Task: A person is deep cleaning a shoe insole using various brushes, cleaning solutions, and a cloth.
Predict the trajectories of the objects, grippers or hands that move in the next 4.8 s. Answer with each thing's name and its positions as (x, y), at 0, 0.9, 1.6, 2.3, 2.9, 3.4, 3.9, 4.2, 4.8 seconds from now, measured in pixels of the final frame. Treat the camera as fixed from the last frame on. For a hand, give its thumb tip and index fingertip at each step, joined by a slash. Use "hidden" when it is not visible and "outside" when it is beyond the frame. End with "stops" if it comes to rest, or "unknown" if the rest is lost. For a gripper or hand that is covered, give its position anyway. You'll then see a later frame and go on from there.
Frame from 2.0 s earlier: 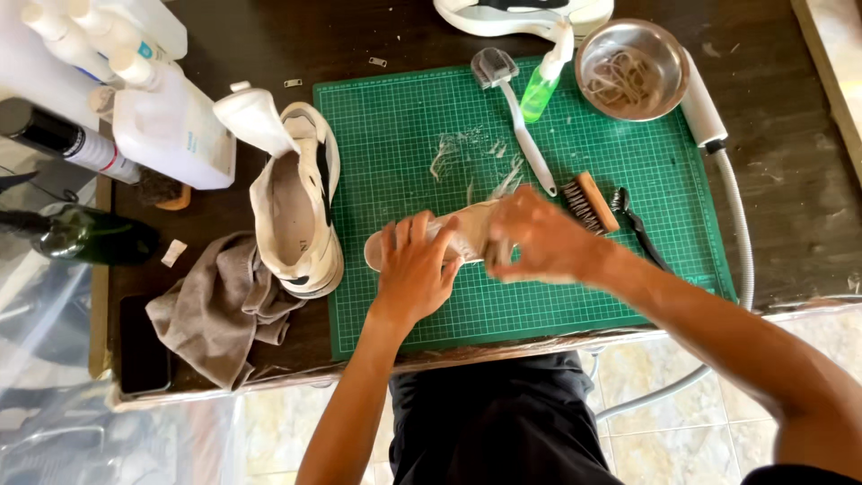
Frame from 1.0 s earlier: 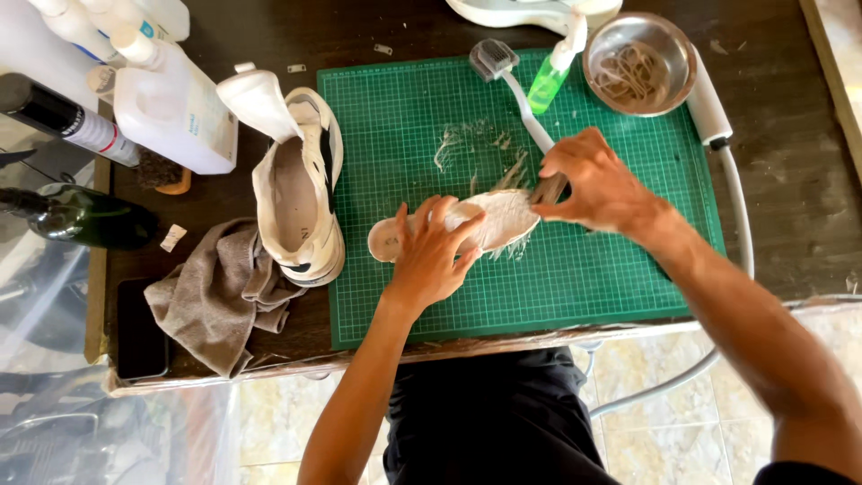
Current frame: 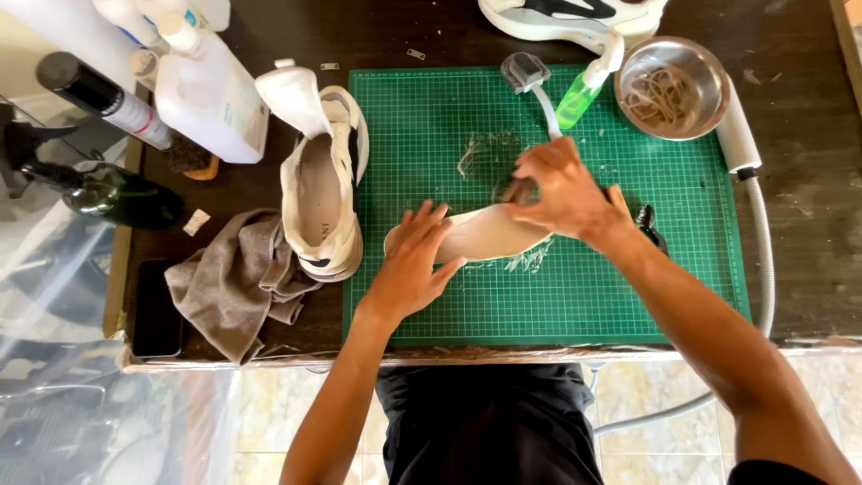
white shoe insole: (469, 236) (466, 236) (454, 246) (474, 208) (476, 198) (478, 200) (480, 205) (487, 201) (487, 201)
dark wooden scrub brush: (516, 191) (541, 227) (500, 204) (513, 210) (461, 264) (466, 265) (617, 152) (674, 182) (689, 193)
left hand: (463, 261)/(453, 225) (445, 267)/(450, 233) (430, 281)/(427, 263) (471, 302)/(459, 283) (470, 191)/(479, 183) (471, 187)/(485, 181) (490, 198)/(507, 168) (422, 269)/(431, 252) (173, 318)/(179, 299)
right hand: (501, 207)/(518, 179) (529, 241)/(543, 214) (470, 213)/(494, 189) (497, 230)/(511, 203) (460, 244)/(474, 223) (453, 297)/(459, 270) (604, 165)/(615, 128) (673, 197)/(692, 182) (697, 230)/(713, 211)

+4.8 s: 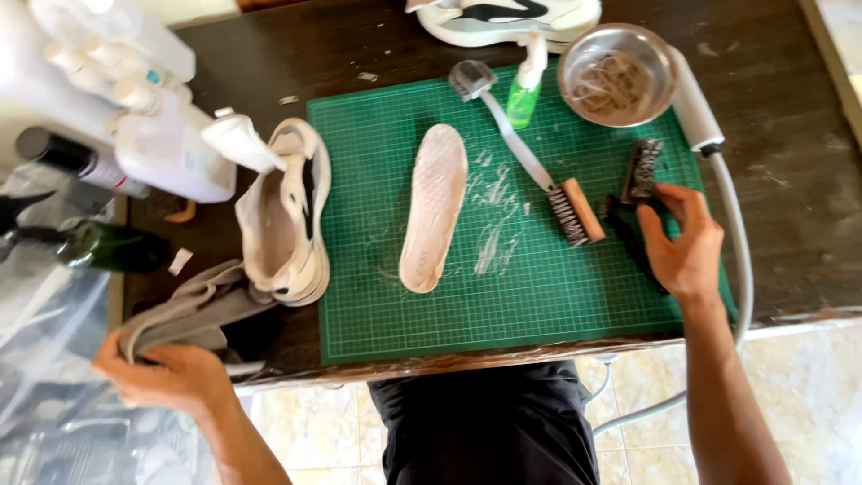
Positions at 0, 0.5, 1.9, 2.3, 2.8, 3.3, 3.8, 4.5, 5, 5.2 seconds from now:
white shoe insole: (434, 209) (434, 209) (414, 213) (408, 221) (412, 239) (418, 214) (418, 245) (430, 268) (433, 220) (414, 199)
grey cloth: (191, 318) (404, 321) (438, 148) (416, 132) (422, 189) (405, 103) (423, 194) (423, 229) (482, 359) (537, 319)
left hand: (128, 353)/(132, 334) (345, 405)/(391, 321) (425, 287)/(415, 264) (429, 292)/(422, 289) (435, 286)/(428, 261) (440, 300)/(430, 267) (426, 132)/(430, 138) (444, 136)/(426, 163) (463, 177)/(433, 130) (434, 195)/(420, 168)
right hand: (647, 209)/(660, 187) (486, 399)/(487, 338) (416, 95)/(419, 93) (371, 105)/(425, 53) (398, 172)/(404, 125) (391, 81)/(399, 64) (404, 181)/(409, 148) (403, 224)/(410, 207) (490, 359)/(486, 348) (554, 312)/(550, 303)

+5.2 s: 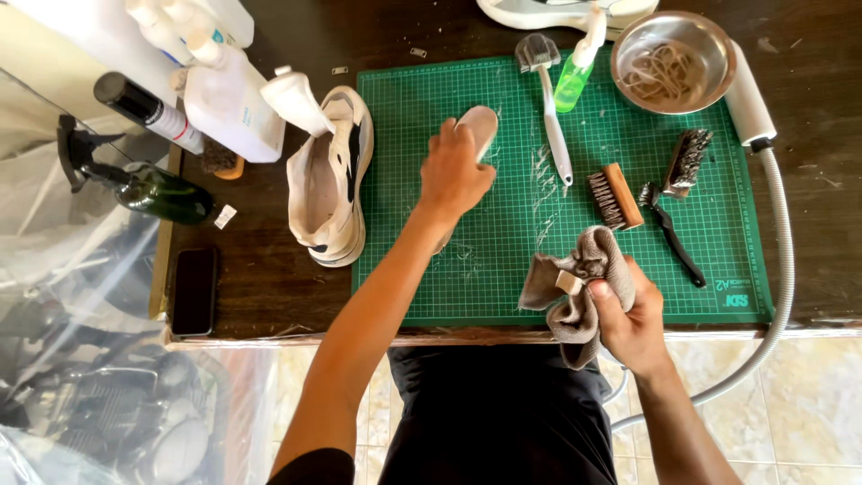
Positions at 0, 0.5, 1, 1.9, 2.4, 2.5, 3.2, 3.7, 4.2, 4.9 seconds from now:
white shoe insole: (461, 172) (488, 194) (230, 147) (491, 200) (495, 208) (495, 208) (490, 222) (490, 207) (490, 213) (493, 206)
dark wooden scrub brush: (686, 162) (686, 162) (686, 162) (686, 162) (645, 169) (524, 221) (472, 211) (483, 143) (485, 149) (507, 144)
grey cloth: (579, 292) (510, 181) (392, 314) (374, 269) stops
left hand: (482, 169)/(471, 141) (466, 165)/(509, 158) (182, 160)/(196, 74) (494, 164)/(480, 153) (495, 285)/(497, 267) (497, 286)/(499, 267) (495, 288)/(493, 265) stops
right hand: (598, 286)/(593, 279) (515, 200)/(531, 161) (387, 280)/(387, 225) (688, 160)/(721, 168) (621, 179)/(632, 165) (513, 224)/(509, 217) (470, 194)/(467, 187) (483, 144)/(482, 133) (485, 130)/(486, 128) (497, 162)/(500, 150)

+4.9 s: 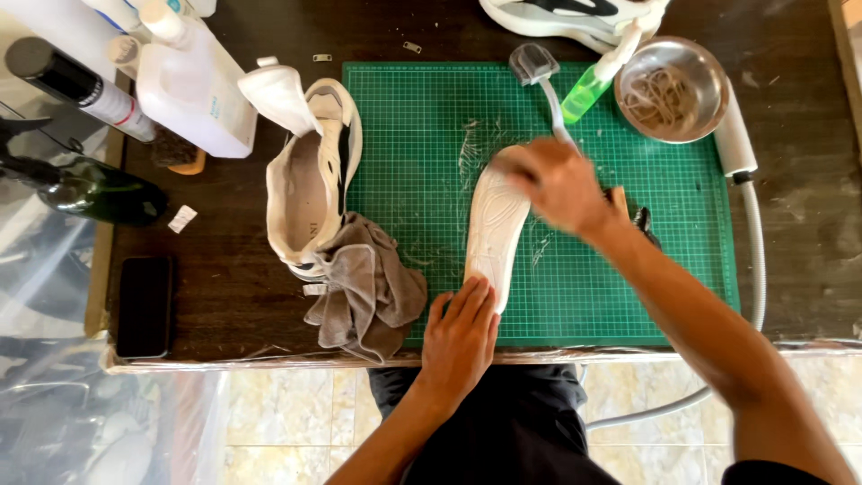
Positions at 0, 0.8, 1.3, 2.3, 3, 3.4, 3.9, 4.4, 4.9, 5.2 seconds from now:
white shoe insole: (496, 232) (516, 222) (518, 217) (467, 222) (467, 213) (467, 214) (472, 228) (493, 237) stops
dark wooden scrub brush: (512, 167) (565, 178) (630, 237) (476, 144) (481, 133) (488, 150) (497, 156) (706, 217) (665, 224) (665, 224)
grey cloth: (364, 286) (364, 286) (364, 286) (364, 286) (364, 286) (364, 286) (364, 286) (364, 278) (410, 283) (495, 260)
left hand: (495, 314)/(495, 290) (522, 289)/(540, 269) (496, 230)/(535, 214) (481, 280)/(476, 252) (484, 260)/(472, 231) (488, 264)/(475, 233) (488, 268)/(472, 246) (401, 325)/(361, 289) (399, 309)/(403, 303) (472, 303)/(475, 269)
right hand: (502, 186)/(506, 173) (553, 191)/(570, 165) (626, 253)/(649, 232) (467, 169)/(472, 166) (468, 157)/(471, 148) (479, 170)/(480, 165) (487, 184)/(489, 167) (710, 210)/(729, 197) (669, 255)/(709, 205) (516, 268)/(508, 232)

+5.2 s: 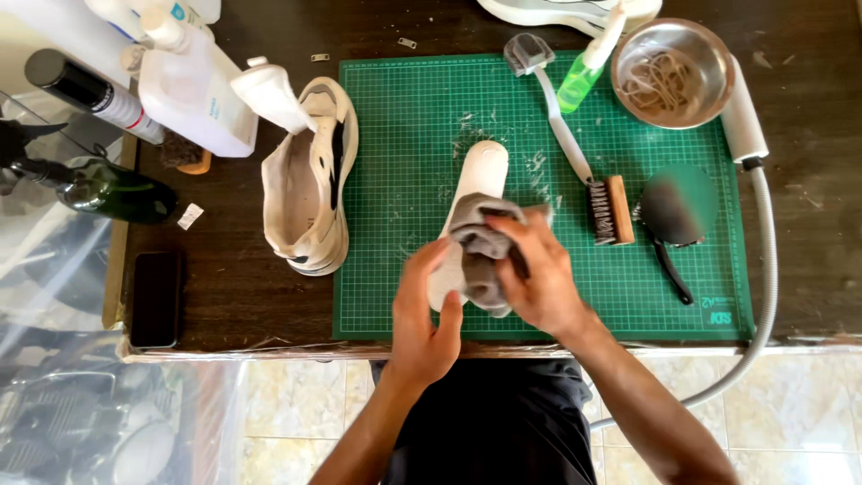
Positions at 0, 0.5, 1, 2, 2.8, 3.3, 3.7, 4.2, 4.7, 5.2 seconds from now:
white shoe insole: (466, 209) (456, 221) (457, 211) (461, 203) (463, 228) (477, 209) (472, 214) (479, 256) (474, 218) (439, 156)
grey cloth: (488, 247) (504, 166) (498, 155) (515, 143) (512, 183) (498, 326) (550, 247) (474, 131) (488, 139) (445, 304)
left hand: (457, 288)/(460, 255) (458, 291)/(450, 280) (482, 260)/(475, 231) (481, 259)/(474, 231) (504, 134)/(486, 152) (504, 159)/(483, 119) (487, 157)/(504, 118) (446, 146)/(476, 111) (442, 138)/(473, 114) (417, 112)/(455, 92)
right hand: (503, 253)/(494, 217) (461, 170)/(468, 165) (456, 162)/(458, 149) (470, 132)/(479, 120) (459, 206)/(457, 193) (497, 338)/(485, 335) (582, 239)/(580, 212) (466, 157)/(474, 120) (482, 159)/(485, 132) (432, 278)/(418, 269)

